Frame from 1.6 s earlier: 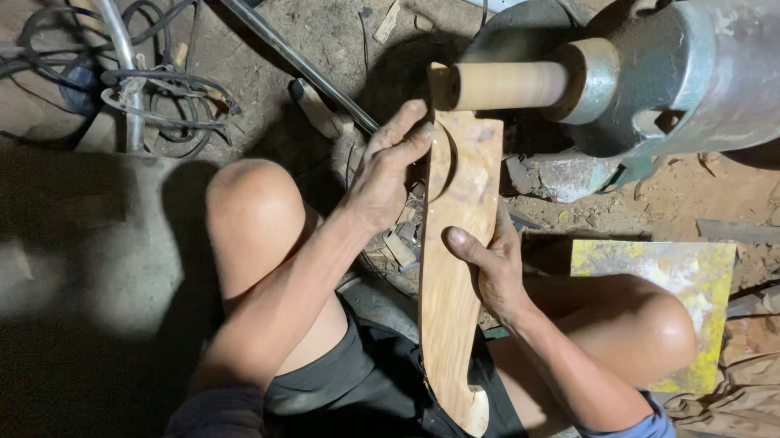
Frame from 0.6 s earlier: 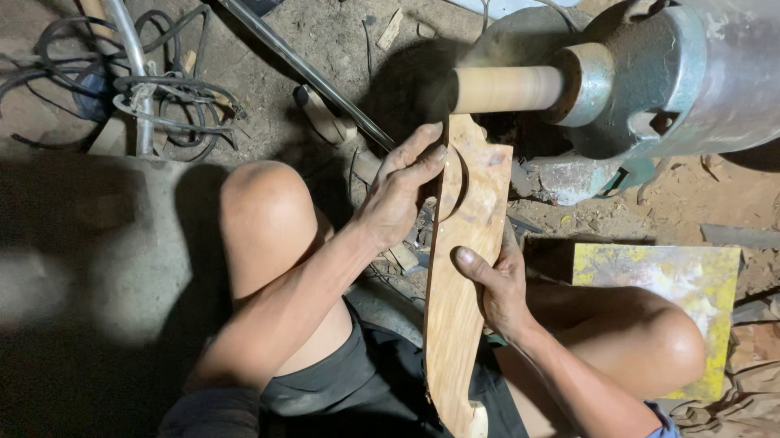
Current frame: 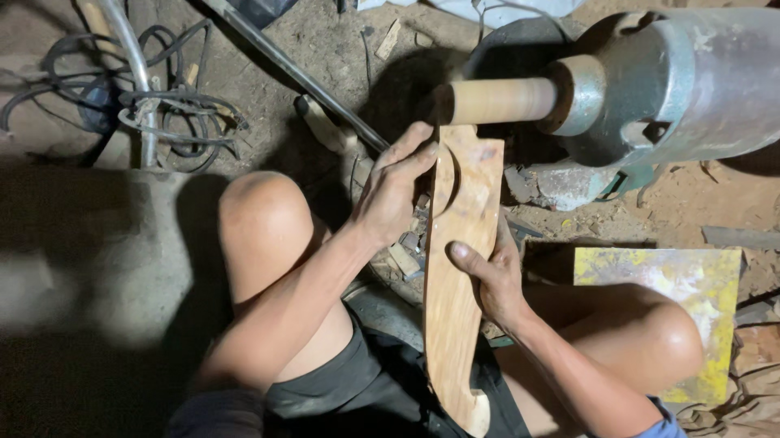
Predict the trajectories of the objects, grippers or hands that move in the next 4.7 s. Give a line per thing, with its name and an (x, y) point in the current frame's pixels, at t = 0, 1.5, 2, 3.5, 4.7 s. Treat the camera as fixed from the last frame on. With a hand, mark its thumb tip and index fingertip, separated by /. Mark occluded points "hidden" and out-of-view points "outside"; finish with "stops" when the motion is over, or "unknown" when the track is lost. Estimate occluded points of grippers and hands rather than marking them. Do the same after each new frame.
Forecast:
carved wooden knife sheath: (459, 262) (468, 268) (492, 244) (472, 241) (481, 248)
left hand: (437, 145)/(457, 128) (415, 140)/(428, 128) (439, 111)/(451, 93) (433, 105)/(449, 90) (449, 122)/(464, 101)
right hand: (454, 247)/(466, 200) (458, 213)/(462, 164) (482, 177)/(477, 133) (468, 184)/(472, 142) (482, 194)/(486, 152)

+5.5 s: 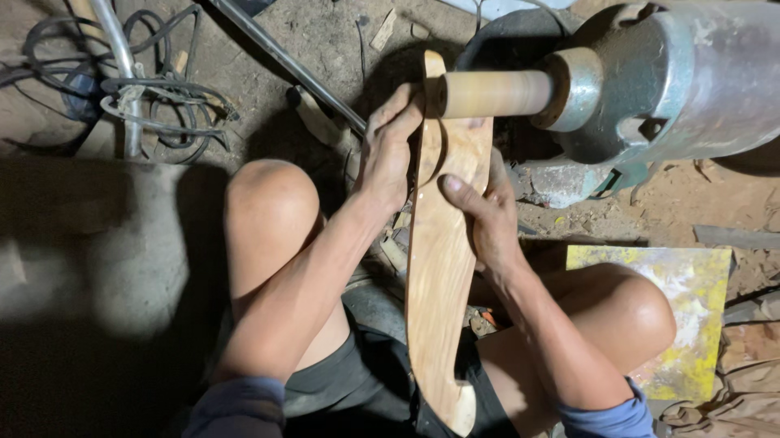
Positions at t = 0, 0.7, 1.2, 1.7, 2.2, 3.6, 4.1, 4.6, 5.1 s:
carved wooden knife sheath: (444, 237) (445, 294) (441, 297) (461, 266) (525, 239) (440, 198) (449, 167) (448, 145) (452, 170)
left hand: (421, 101)/(439, 93) (425, 187)/(443, 179) (422, 178)/(428, 185) (403, 138)/(421, 134) (421, 112)/(413, 93) (403, 90)/(387, 67) (409, 62)/(390, 44) (407, 53)/(389, 35) (410, 67)/(396, 49)
right hand: (447, 181)/(462, 138) (443, 265)/(471, 207) (444, 282)/(473, 207) (446, 210)/(448, 164) (493, 167)/(468, 123) (427, 202)/(440, 135) (444, 170)/(445, 113) (441, 158)/(443, 98) (434, 174)/(463, 114)

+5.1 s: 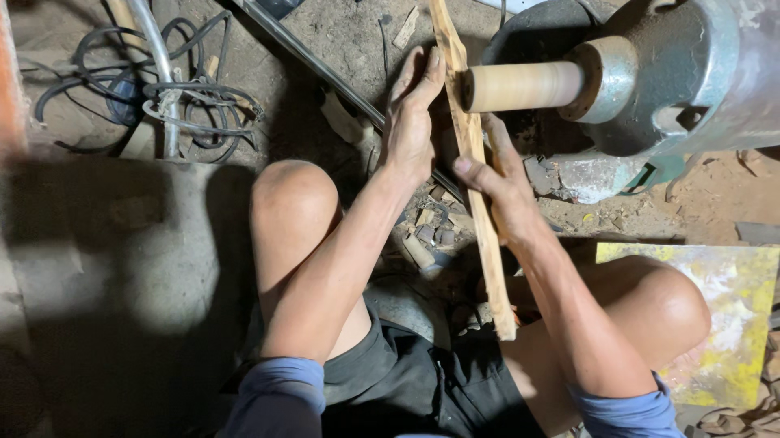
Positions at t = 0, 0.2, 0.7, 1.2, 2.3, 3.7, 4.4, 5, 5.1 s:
carved wooden knife sheath: (475, 168) (471, 189) (466, 222) (475, 155) (475, 226) (416, 257) (391, 77) (432, 28) (428, 28)
left hand: (435, 66)/(419, 48) (439, 76)/(435, 62) (440, 104)/(462, 104) (431, 67)/(418, 60) (444, 114)/(479, 109) (447, 156)/(451, 157) (367, 89)/(414, 90) (417, 55)/(466, 60) (410, 51)/(449, 46)
right hand: (459, 172)/(487, 112) (454, 182)/(477, 122) (449, 210)/(478, 155) (455, 169)/(496, 104) (449, 219)/(494, 156) (523, 223)/(522, 133) (457, 198)/(471, 158) (492, 169)/(492, 130) (487, 164)/(490, 129)

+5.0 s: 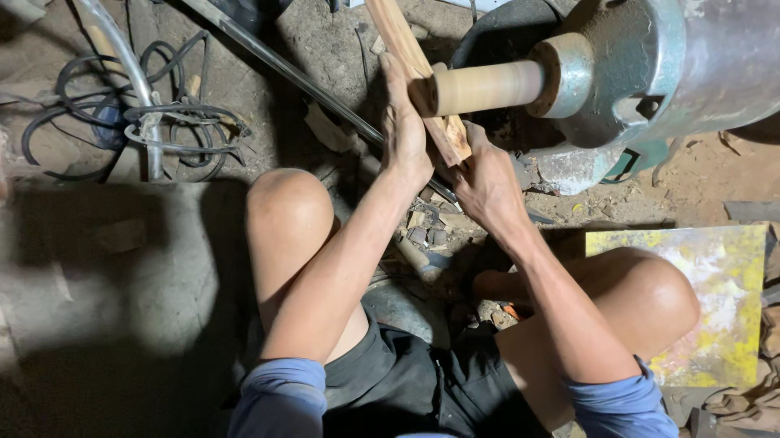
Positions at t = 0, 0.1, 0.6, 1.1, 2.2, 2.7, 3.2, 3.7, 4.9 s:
carved wooden knife sheath: (400, 39) (395, 39) (390, 37) (410, 48) (407, 39) (407, 110) (436, 184) (470, 150) (467, 222)
left hand: (385, 66)/(438, 66) (378, 63)/(420, 54) (371, 55)/(417, 45) (382, 66)/(440, 62) (380, 52)/(443, 53) (392, 108)/(355, 107) (374, 85)/(426, 95) (387, 47)/(420, 26) (421, 142)/(447, 126)
right hand: (471, 169)/(468, 131) (466, 165)/(466, 131) (455, 148)/(452, 111) (453, 172)/(457, 129) (463, 156)/(463, 120) (447, 214)/(445, 172) (447, 253)/(456, 213) (463, 187)/(471, 131) (467, 283)/(470, 225)

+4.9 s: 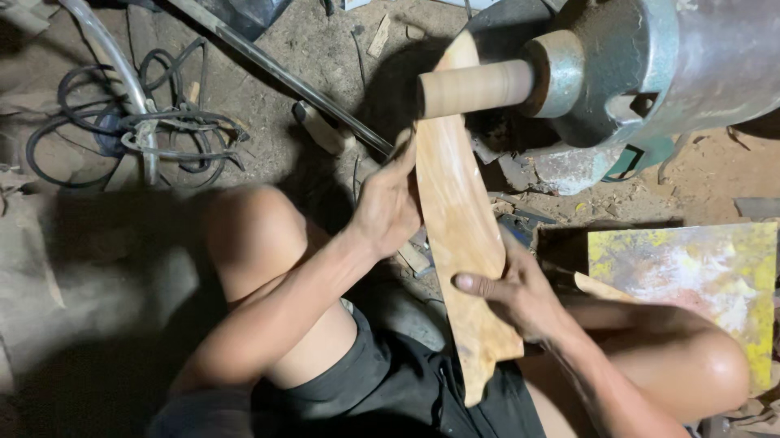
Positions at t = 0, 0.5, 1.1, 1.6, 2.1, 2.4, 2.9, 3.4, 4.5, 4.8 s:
carved wooden knife sheath: (458, 219) (456, 233) (470, 202) (472, 161) (463, 237) (459, 239) (454, 131) (448, 166) (456, 227) (453, 245)
left hand: (410, 141)/(436, 124) (407, 161)/(426, 144) (396, 124)/(442, 112) (396, 84)/(434, 75) (418, 183)/(421, 177) (418, 185)/(415, 176) (378, 55)/(409, 41) (377, 86)/(432, 79) (408, 166)/(432, 149) (405, 194)/(429, 173)
right hand: (459, 280)/(464, 223) (456, 295)/(460, 234) (468, 261)/(472, 209) (465, 220)/(470, 169) (466, 307)/(470, 245) (460, 311)/(463, 248) (444, 178)/(453, 124) (442, 225)/(447, 172) (457, 292)/(463, 234) (458, 314)/(458, 258)

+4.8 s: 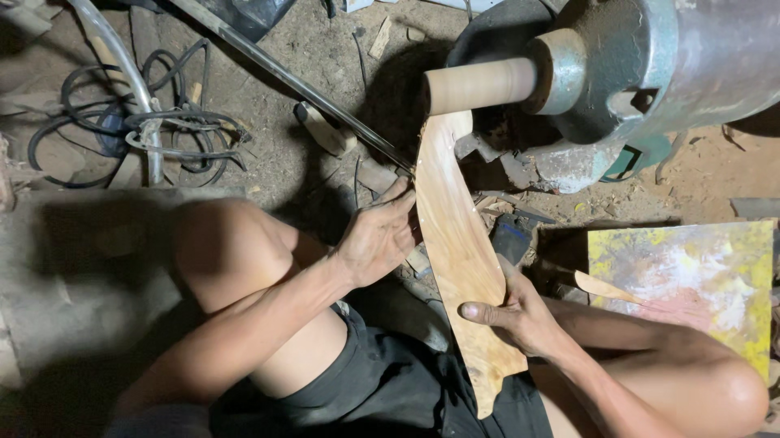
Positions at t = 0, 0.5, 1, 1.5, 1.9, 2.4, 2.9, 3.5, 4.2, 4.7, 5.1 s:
carved wooden knife sheath: (458, 241) (471, 152) (472, 159) (434, 205) (397, 199) (422, 264) (424, 153) (431, 44) (446, 135) (451, 188) (457, 231)
left hand: (412, 190)/(435, 169) (392, 77)/(434, 71) (396, 92)/(435, 81) (411, 175)/(412, 156) (382, 170)/(368, 158) (459, 240)/(464, 236) (365, 98)/(395, 88) outside (384, 76)/(434, 67) (395, 125)/(456, 121) (406, 168)/(460, 165)
right hand: (463, 310)/(463, 255) (464, 207)/(469, 155) (467, 217)/(471, 172) (444, 255)/(459, 207) (467, 244)/(454, 221) (498, 246)/(504, 213) (447, 244)/(440, 214) (436, 142)/(438, 128) (445, 226)/(448, 213) (452, 285)/(453, 264) (458, 328)/(457, 309)

